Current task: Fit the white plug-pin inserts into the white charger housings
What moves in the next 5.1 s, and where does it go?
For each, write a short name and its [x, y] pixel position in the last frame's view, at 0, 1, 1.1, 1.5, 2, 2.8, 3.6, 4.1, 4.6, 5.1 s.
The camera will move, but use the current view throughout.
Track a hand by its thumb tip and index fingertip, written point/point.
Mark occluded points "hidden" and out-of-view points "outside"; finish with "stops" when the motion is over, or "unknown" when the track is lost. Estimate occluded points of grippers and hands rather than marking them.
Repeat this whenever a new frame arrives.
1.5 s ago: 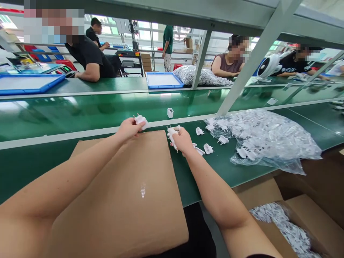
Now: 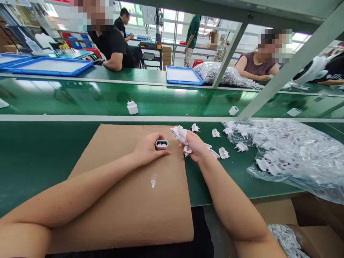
white charger housing: [162, 144] [164, 144] [165, 145] [165, 144] [167, 144] [171, 142] [151, 109] [138, 108] [126, 107] [126, 107]
white charger housing: [233, 110] [233, 110] [233, 110] [233, 110] [233, 110] [233, 110] [233, 110] [233, 110] [202, 119] [160, 131]
bunch of white plug-pin inserts: [182, 137] [170, 140] [169, 140] [164, 144] [163, 143] [166, 144] [198, 129] [189, 136] [178, 145] [181, 135]
left hand: [170, 152]/[163, 142] [164, 150]/[164, 143] [164, 150]/[164, 143] [164, 149]/[164, 144] [164, 149]/[164, 145] [166, 149]/[162, 141] [159, 111]/[154, 112] unknown
right hand: [176, 130]/[176, 135] [167, 141]/[171, 130] [166, 143]/[170, 132] [165, 143]/[164, 137] [167, 144]/[161, 139] [170, 145]/[163, 140] [196, 135]/[194, 131] [182, 139]/[180, 141] [171, 146]/[170, 144] [184, 140]/[177, 135]

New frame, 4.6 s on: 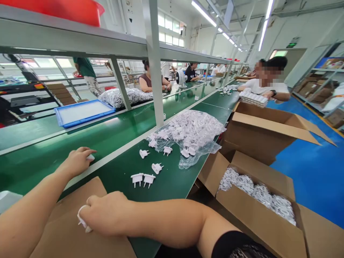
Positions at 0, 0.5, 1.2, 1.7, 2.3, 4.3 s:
white charger housing: [78, 181] [37, 232] outside outside outside hidden
bunch of white plug-pin inserts: [84, 221] [96, 194] [96, 205] [75, 222] [78, 218] [92, 206]
right hand: [86, 221]/[87, 219] [105, 196]/[93, 197] [97, 208]/[94, 206] [77, 223]/[62, 223] [83, 220]/[68, 222] [84, 211]/[75, 208]

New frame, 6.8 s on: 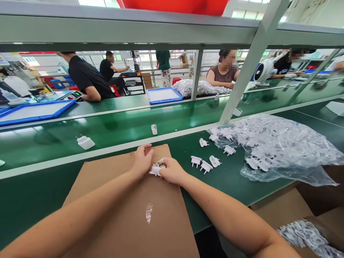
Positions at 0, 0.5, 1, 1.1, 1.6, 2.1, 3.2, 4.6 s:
white charger housing: [154, 129] [149, 133] [154, 166] [154, 167] [154, 168] [153, 168] [158, 165] [154, 162]
bunch of white plug-pin inserts: [157, 170] [164, 157] [166, 156] [165, 157] [162, 159] [161, 166] [161, 163] [188, 149]
left hand: [152, 148]/[150, 144] [149, 136]/[151, 132] [163, 174]/[160, 165] [163, 173]/[158, 162] [158, 172]/[158, 165] [158, 173]/[159, 167] [159, 172]/[155, 165] [154, 169]/[153, 166]
right hand: [160, 174]/[156, 170] [161, 156]/[162, 156] [159, 155]/[163, 151] [158, 158]/[163, 147] [157, 163]/[159, 155] [157, 168]/[153, 164] [157, 167]/[158, 168] [184, 148]/[184, 147]

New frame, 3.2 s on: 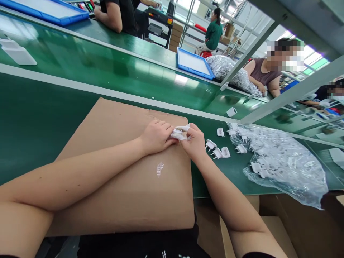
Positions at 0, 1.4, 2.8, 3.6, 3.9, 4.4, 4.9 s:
white charger housing: [175, 133] [172, 129] [154, 89] [135, 86] stops
white charger housing: [232, 112] [232, 112] [232, 112] [205, 105] [195, 130] [181, 135] [179, 134]
bunch of white plug-pin inserts: [182, 133] [213, 132] [194, 137] [202, 132] [198, 130] [188, 138] [186, 137]
left hand: [176, 140]/[172, 132] [176, 135]/[173, 132] [168, 88]/[158, 74] [187, 106]/[189, 102] [182, 133]/[182, 129] [183, 141]/[182, 137] [182, 141]/[180, 137]
right hand: [177, 135]/[177, 136] [211, 130]/[208, 129] [192, 128]/[187, 130] [202, 126]/[196, 123] [198, 131]/[196, 121] [189, 141]/[183, 131] [188, 141]/[181, 129]

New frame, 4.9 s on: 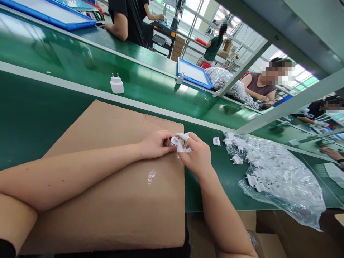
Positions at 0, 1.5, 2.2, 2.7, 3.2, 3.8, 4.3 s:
left hand: [177, 148]/[175, 144] [175, 147]/[179, 141] [175, 146]/[176, 139] [178, 149]/[180, 142] [175, 149]/[179, 139] [178, 149]/[173, 144] [176, 149]/[178, 134]
right hand: [183, 149]/[176, 136] [182, 147]/[178, 140] [181, 146]/[180, 143] [181, 143]/[180, 140] [182, 144]/[183, 146] [185, 144]/[182, 138] [183, 145]/[182, 145]

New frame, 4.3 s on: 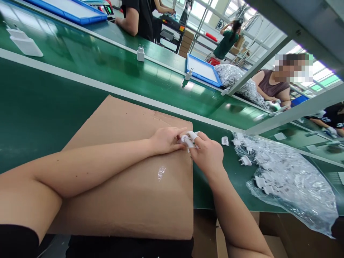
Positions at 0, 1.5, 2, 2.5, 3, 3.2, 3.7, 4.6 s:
white charger housing: [184, 139] [204, 141] [206, 158] [192, 134] [186, 111] [180, 95] [178, 92] [178, 92]
bunch of white plug-pin inserts: [191, 140] [207, 157] [209, 170] [191, 149] [214, 138] [214, 139] [207, 141] [199, 143]
left hand: [186, 146]/[188, 132] [192, 161]/[191, 137] [192, 189]/[187, 154] [187, 139]/[187, 129] [183, 116]/[180, 110] [178, 99]/[176, 93] [195, 130]/[190, 123] [197, 145]/[194, 142]
right hand: [193, 143]/[192, 143] [191, 156]/[199, 134] [192, 174]/[202, 150] [186, 144]/[192, 131] [226, 128]/[218, 125] [221, 127]/[217, 126] [209, 129]/[208, 130] [201, 132]/[198, 138]

